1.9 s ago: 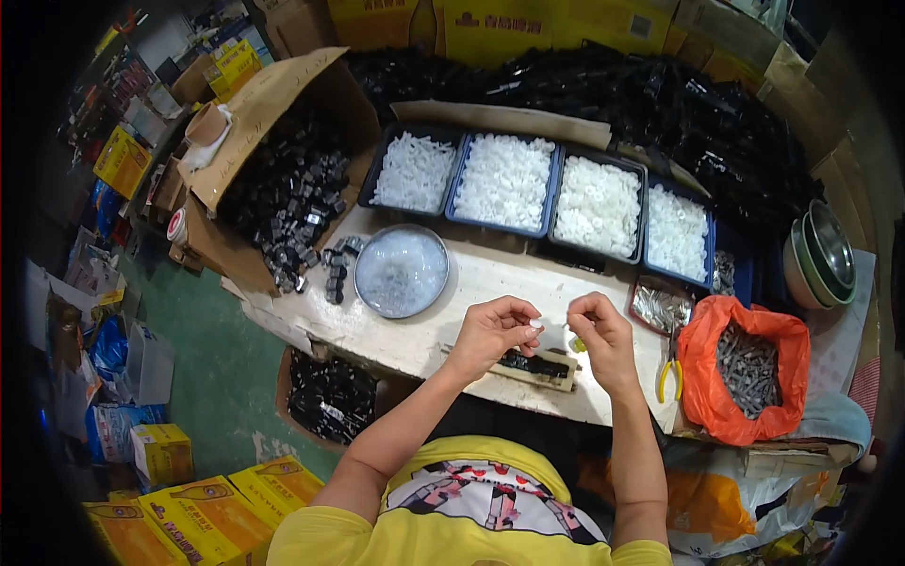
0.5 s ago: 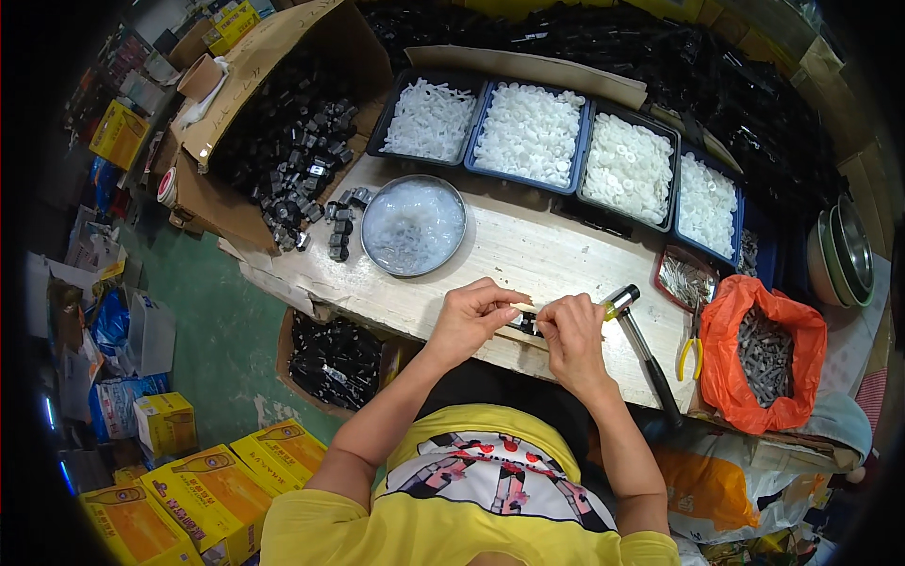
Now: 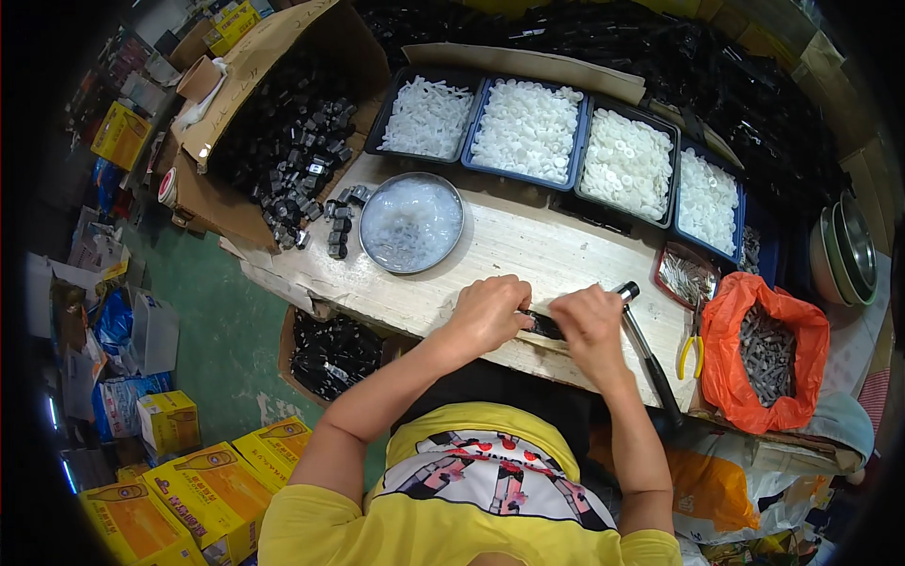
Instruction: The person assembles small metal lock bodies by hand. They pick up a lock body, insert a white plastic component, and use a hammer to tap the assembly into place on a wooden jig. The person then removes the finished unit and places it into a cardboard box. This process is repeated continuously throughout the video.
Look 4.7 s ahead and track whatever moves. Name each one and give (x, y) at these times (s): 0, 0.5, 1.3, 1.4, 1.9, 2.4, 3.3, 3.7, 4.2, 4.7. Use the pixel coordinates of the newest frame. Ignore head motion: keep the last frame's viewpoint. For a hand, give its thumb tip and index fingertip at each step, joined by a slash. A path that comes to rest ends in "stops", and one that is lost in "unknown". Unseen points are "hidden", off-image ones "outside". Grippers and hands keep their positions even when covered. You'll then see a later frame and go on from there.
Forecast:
small white plastic gear: hidden hidden (573, 224) (555, 254) (545, 321) (543, 316) (531, 322) hidden hidden hidden
left hand: (522, 320)/(524, 305) (605, 179)/(604, 175) (572, 221)/(574, 216) (554, 255)/(555, 251) (538, 326)/(548, 316) (537, 320)/(542, 312) (528, 338)/(535, 314) (596, 296)/(599, 279) (683, 214)/(684, 214) (638, 203)/(634, 209)
right hand: (560, 314)/(561, 309) (684, 263)/(692, 258) (684, 273)/(684, 267) (678, 276)/(679, 269) (559, 312)/(563, 310) (557, 318)/(557, 311) (553, 335)/(551, 328) (664, 290)/(669, 283) (669, 279)/(667, 271) (662, 272)/(662, 263)

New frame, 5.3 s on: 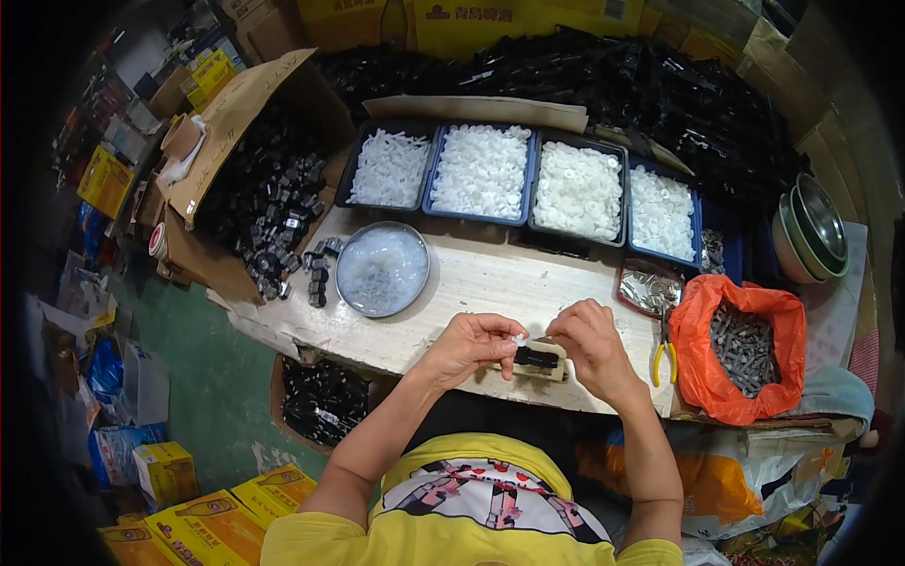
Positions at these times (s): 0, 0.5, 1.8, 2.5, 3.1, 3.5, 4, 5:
thin metal pin: (539, 337) (517, 348) hidden hidden hidden hidden hidden hidden
white plastic rod: hidden hidden hidden hidden (385, 133) (375, 250) (360, 263) (362, 271)
grey plastic sleeve: hidden hidden hidden hidden hidden hidden (696, 330) (664, 333)
left hand: (514, 346)/(523, 336) (506, 352)/(514, 346) (509, 361)/(510, 351) (420, 196)/(413, 185) (384, 132)/(386, 133) (375, 254)/(374, 250) (357, 268)/(360, 267) (358, 280)/(362, 272)
right hand: (558, 340)/(555, 334) (537, 349)/(519, 341) (559, 350)/(556, 347) (721, 354)/(735, 340) (746, 342)/(744, 344) (742, 339)/(739, 337) (695, 335)/(698, 328) (664, 340)/(666, 331)

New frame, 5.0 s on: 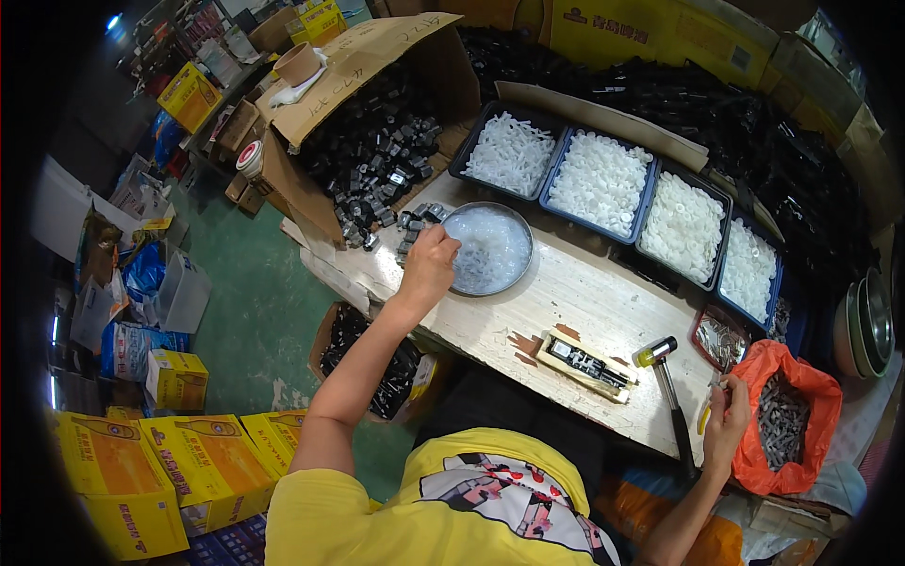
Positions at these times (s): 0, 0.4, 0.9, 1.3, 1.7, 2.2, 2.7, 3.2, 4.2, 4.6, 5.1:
black lock body cover: hidden hidden hidden hidden hidden hidden hidden hidden (645, 308) (621, 325) (603, 334)
white plastic rod: (457, 245) (451, 246) (568, 330) (573, 349) (589, 363) (591, 366) hidden hidden hidden hidden hidden
grey plastic sleeve: (721, 383) (693, 378) (600, 349) (594, 358) (617, 376) stops
left hand: (450, 253)/(457, 246) (456, 251)/(456, 245) (557, 328)/(566, 317) (567, 353)/(574, 341) (573, 369)/(583, 343) (582, 373)/(589, 350) (579, 375)/(584, 366) (575, 372)/(578, 370) (557, 361)/(560, 343) (548, 359)/(550, 345) (569, 329)/(575, 307)
right hand: (720, 391)/(724, 382) (690, 385)/(697, 376) (596, 363)/(609, 353) (595, 372)/(606, 362) (623, 388)/(633, 377) (614, 385)/(622, 374) (616, 389)/(619, 379) (633, 374)/(625, 359) (654, 322)/(655, 298) (640, 323)/(645, 316) (620, 330)/(629, 330)

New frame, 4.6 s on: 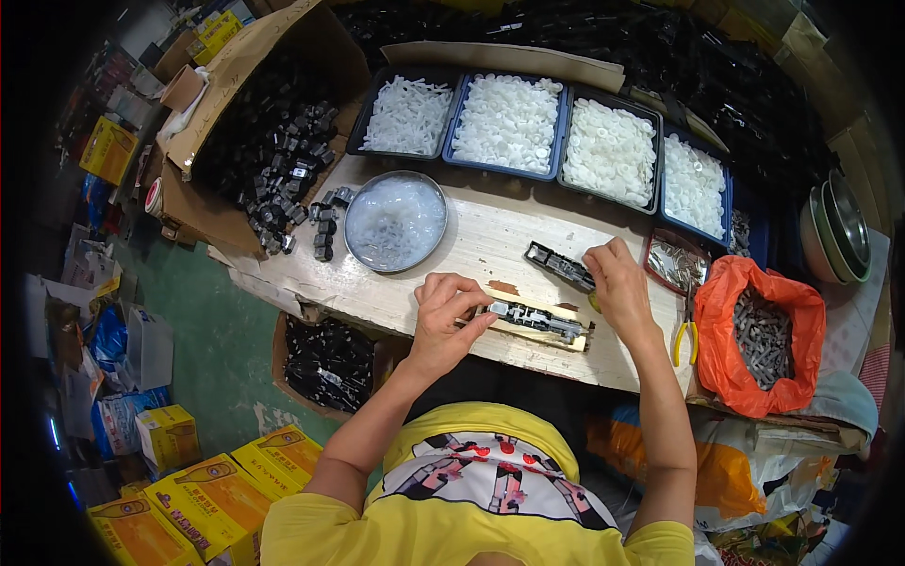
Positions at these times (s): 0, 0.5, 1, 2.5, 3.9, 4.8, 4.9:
black lock body cover: (563, 267) (544, 282) (535, 305) (544, 322) (540, 316) (520, 311) (520, 311)
yellow-tipped hammer: (646, 348) (646, 348) (646, 348) (646, 348) (621, 373) (575, 335) (583, 332)
left hand: (490, 320)/(488, 305) (504, 285)/(505, 259) (499, 314)/(510, 293) (507, 332)/(525, 307) (503, 326)/(533, 315) (477, 326)/(468, 269) (468, 326)/(461, 268)
right hand: (583, 261)/(588, 253) (560, 274)/(572, 272) (545, 323)/(549, 297) (587, 342)/(603, 319) (589, 355)/(600, 359) (529, 300)/(545, 304) (536, 300)/(550, 303)

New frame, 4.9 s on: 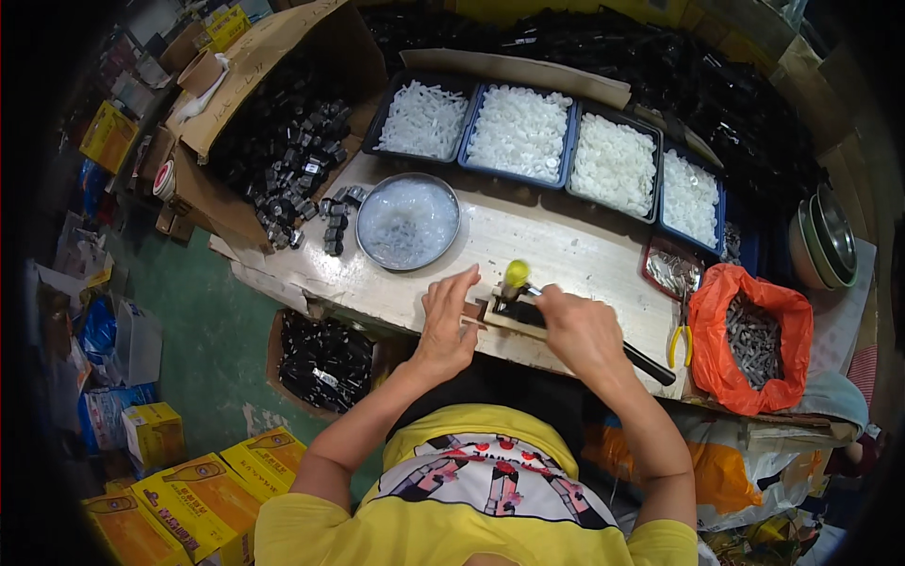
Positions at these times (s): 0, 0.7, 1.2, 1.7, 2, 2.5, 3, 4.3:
black lock body shell: (532, 316) (559, 278) (515, 322) (503, 329) (454, 379) hidden hidden hidden
black lock body cover: (532, 311) (548, 277) (509, 320) (503, 326) (460, 377) hidden hidden hidden
yellow-tipped hammer: (590, 330) (638, 346) stops
yellow-handled pliers: (682, 333) (678, 322) (590, 335) (558, 342) (537, 365) (645, 318) (688, 310) hidden
left hand: (476, 325)/(474, 267) (536, 285)/(545, 259) (524, 306)/(532, 293) (525, 327)/(524, 313) (483, 348)/(503, 355) (362, 367)/(364, 358) (322, 347)/(320, 342) (358, 276)/(343, 263)
right hand: (544, 300)/(556, 304) (668, 338)/(681, 332) (581, 352)/(593, 344) (551, 363)/(564, 354) (536, 384)/(549, 372) (638, 323)/(646, 317) (677, 311)/(691, 315) (673, 316)/(680, 311)

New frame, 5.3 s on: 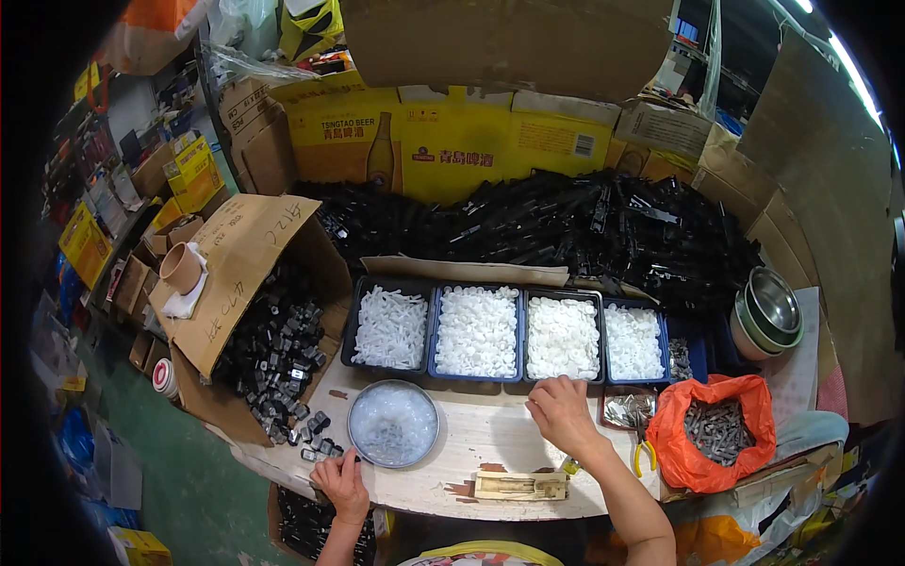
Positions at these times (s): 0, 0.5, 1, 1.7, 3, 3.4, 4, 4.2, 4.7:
left hand: (358, 466)/(352, 452) (356, 466)/(348, 459) (318, 444)/(312, 433) (323, 412)/(318, 398) unknown
right hand: (533, 406)/(535, 402) (556, 412)/(559, 410) (702, 488)/(708, 483) outside outside outside outside outside outside

